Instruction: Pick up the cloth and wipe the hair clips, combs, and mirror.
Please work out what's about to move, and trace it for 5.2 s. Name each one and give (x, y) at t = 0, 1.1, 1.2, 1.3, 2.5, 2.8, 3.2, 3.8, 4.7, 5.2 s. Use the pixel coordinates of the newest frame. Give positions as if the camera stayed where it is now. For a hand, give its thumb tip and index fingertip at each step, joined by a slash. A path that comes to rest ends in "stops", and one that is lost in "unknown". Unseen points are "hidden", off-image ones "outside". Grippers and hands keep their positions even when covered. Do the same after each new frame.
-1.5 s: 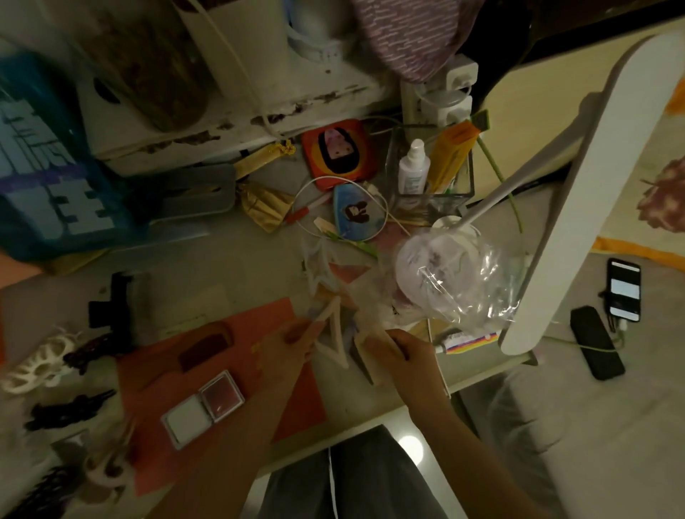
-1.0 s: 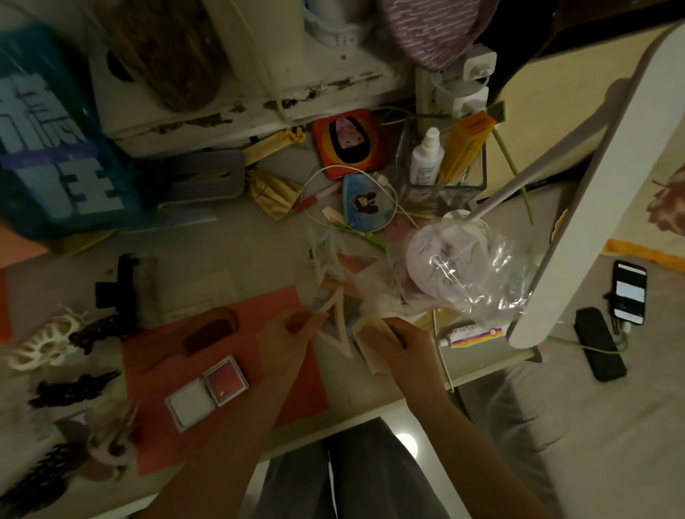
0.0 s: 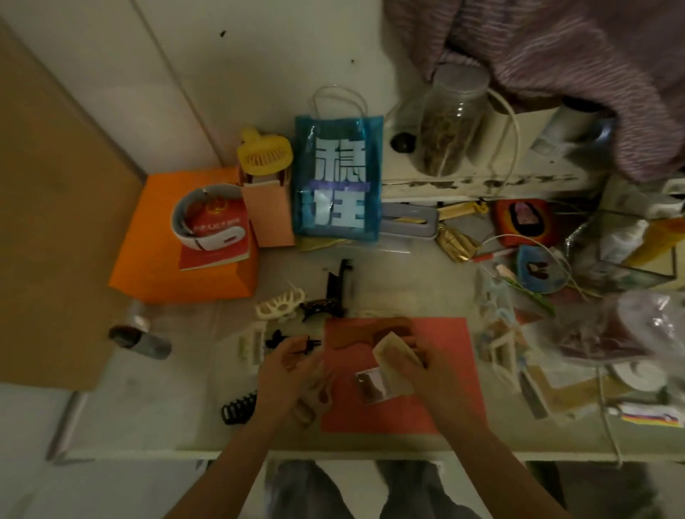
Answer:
beige cloth: (394, 357) (268, 395) (271, 399) (275, 403) (259, 360) (207, 272) (115, 178) hidden hidden hidden
large black claw clip: (241, 408) (262, 402) (261, 403) (260, 403) (236, 322) (193, 264) (116, 163) hidden hidden hidden
left hand: (317, 352)/(310, 339) (243, 422)/(245, 386) (245, 421)/(246, 387) (250, 422)/(249, 392) (211, 335)/(211, 315) (140, 273)/(160, 253) outside/(76, 120) unknown
right hand: (388, 348)/(389, 343) (270, 386)/(273, 372) (273, 390)/(276, 378) (276, 394)/(278, 383) (269, 346)/(255, 350) (215, 256)/(194, 259) (106, 151)/(99, 154) unknown

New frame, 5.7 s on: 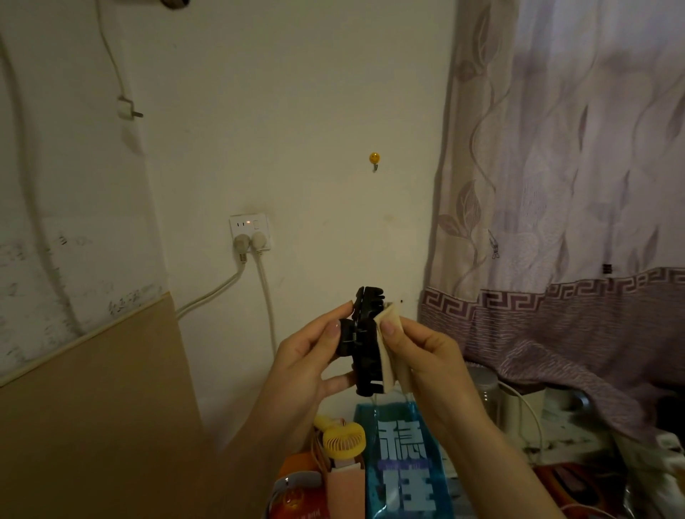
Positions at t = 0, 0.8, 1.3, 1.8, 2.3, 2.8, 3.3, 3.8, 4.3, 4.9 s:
beige cloth: (390, 342) (394, 350) (388, 378) (412, 339) (390, 387) (401, 388) (419, 384) (414, 378) (416, 391) (427, 392)
large black claw clip: (366, 340) (376, 344) (365, 334) (389, 360) (363, 345) (358, 367) (353, 358) (358, 367) (363, 380) (363, 395)
left hand: (338, 328)/(355, 305) (377, 345)/(374, 312) (363, 337)/(360, 304) (383, 359)/(378, 323) (357, 353)/(353, 316) (365, 360)/(354, 311) (345, 351)/(327, 313) (363, 369)/(340, 327) (358, 378)/(341, 340) (346, 389)/(342, 345)
right hand: (384, 326)/(363, 319) (392, 329)/(375, 323) (382, 363)/(360, 369) (408, 325)/(383, 336) (384, 375)/(361, 374) (395, 380)/(376, 387) (419, 373)/(395, 385) (411, 373)/(391, 360) (414, 378)/(395, 372) (429, 379)/(403, 381)

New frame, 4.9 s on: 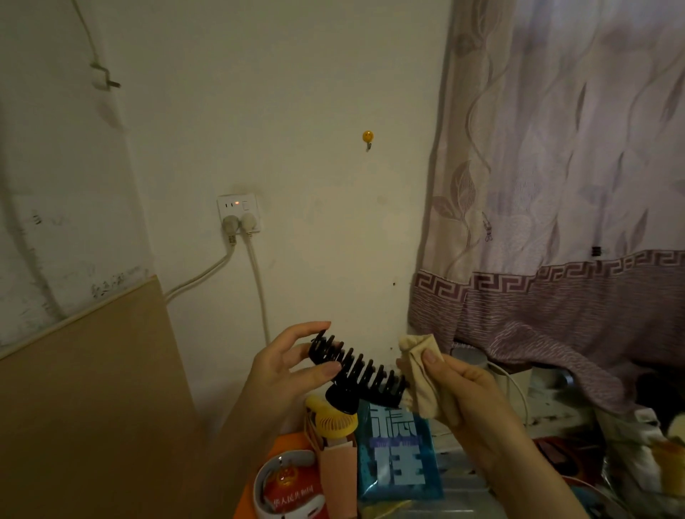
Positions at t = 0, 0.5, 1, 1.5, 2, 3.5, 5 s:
beige cloth: (421, 372) (400, 412) (390, 410) (397, 388) (384, 374) (467, 450) outside
large black claw clip: (356, 376) (357, 384) (354, 382) (354, 375) (364, 395) (417, 443) outside
left hand: (339, 370)/(335, 326) (343, 381)/(343, 333) (343, 371)/(344, 328) (348, 360)/(347, 335) (349, 375)/(352, 351) (399, 440)/(394, 426) outside
right hand: (423, 359)/(397, 362) (387, 381)/(373, 407) (377, 388)/(353, 389) (381, 395)/(374, 366) (383, 368)/(365, 367) (467, 446)/(455, 446) outside

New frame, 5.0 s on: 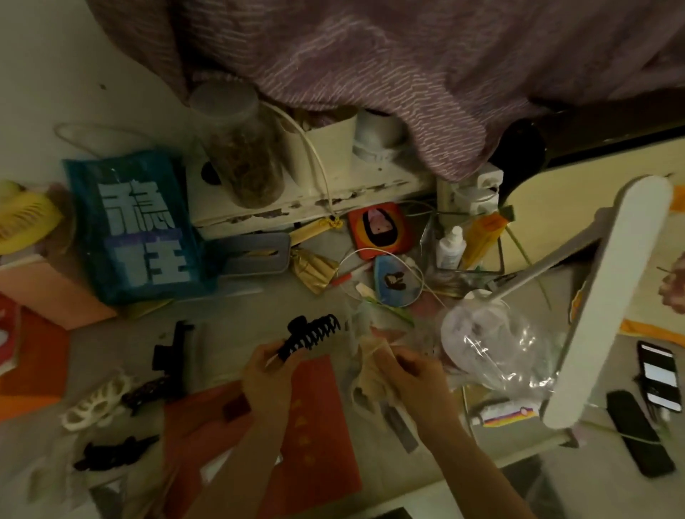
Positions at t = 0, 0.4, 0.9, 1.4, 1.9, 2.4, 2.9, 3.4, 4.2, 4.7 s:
beige cloth: (375, 366) (368, 376) (368, 379) (370, 385) (299, 413) (143, 487) outside outside outside outside
large black claw clip: (309, 334) (309, 334) (317, 343) (321, 344) stops
cream rectangular claw clip: hidden (54, 474) (54, 474) (54, 474) (54, 474) (54, 474) (54, 474) (55, 475) outside outside
left hand: (301, 351)/(289, 346) (306, 352)/(293, 345) (325, 367)/(299, 345) (324, 375)/(300, 354) (222, 409)/(188, 388) (60, 494)/(34, 468) (29, 497)/(25, 467) (40, 484)/(39, 466) outside outside
right hand: (378, 351)/(379, 377) (369, 360)/(361, 369) (370, 363)/(363, 369) (372, 371)/(368, 382) (297, 390)/(295, 408) (145, 460)/(136, 478) outside (82, 511)/outside outside outside

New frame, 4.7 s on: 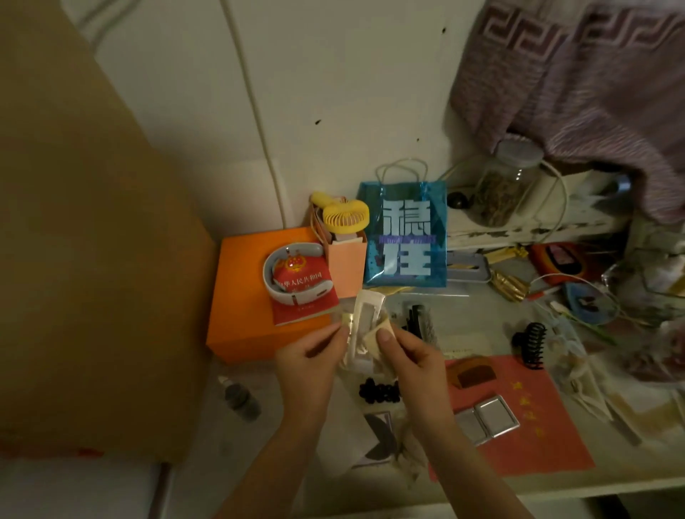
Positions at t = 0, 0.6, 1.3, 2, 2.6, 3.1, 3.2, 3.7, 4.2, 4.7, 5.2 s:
beige cloth: (380, 339) (398, 265) outside (427, 49) outside outside outside outside outside outside (524, 9)
cream rectangular claw clip: (364, 327) (380, 256) outside outside outside outside outside (427, 23) (400, 47) outside outside
left hand: (344, 331)/(346, 324) (367, 272)/(344, 223) outside outside outside outside outside outside outside outside (357, 7)/outside
right hand: (381, 336)/(367, 328) (398, 268)/(392, 239) outside (432, 19)/outside outside outside outside outside outside outside outside

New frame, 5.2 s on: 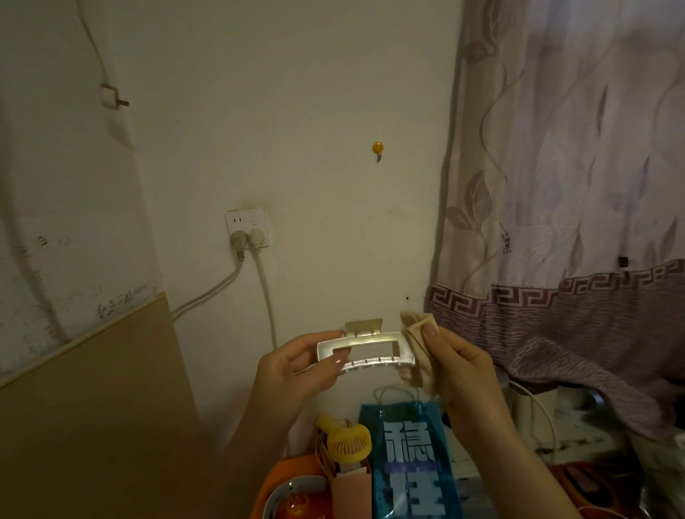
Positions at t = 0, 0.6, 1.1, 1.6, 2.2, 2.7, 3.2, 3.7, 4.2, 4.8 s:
beige cloth: (421, 349) (420, 359) (413, 366) (405, 381) (413, 381) (398, 363) (419, 381) (411, 378) (425, 390) (404, 401)
cream rectangular claw clip: (365, 349) (374, 363) (372, 355) (367, 354) (367, 370) (378, 391) (372, 385) (377, 389) (355, 396) (362, 411)
left hand: (342, 361)/(344, 336) (346, 363)/(348, 336) (344, 346)/(345, 321) (351, 354)/(342, 312) (350, 361)/(346, 318) (371, 380)/(368, 336) (358, 376)/(356, 335) (364, 375)/(362, 329) (339, 376)/(340, 331) (346, 381)/(360, 348)
right hand: (424, 330)/(402, 326) (420, 344)/(396, 340) (411, 353)/(392, 346) (404, 358)/(387, 354) (413, 361)/(390, 369) (400, 354)/(386, 344) (404, 373)/(397, 368) (402, 368)/(396, 357) (424, 374)/(413, 370) (397, 381)/(377, 386)

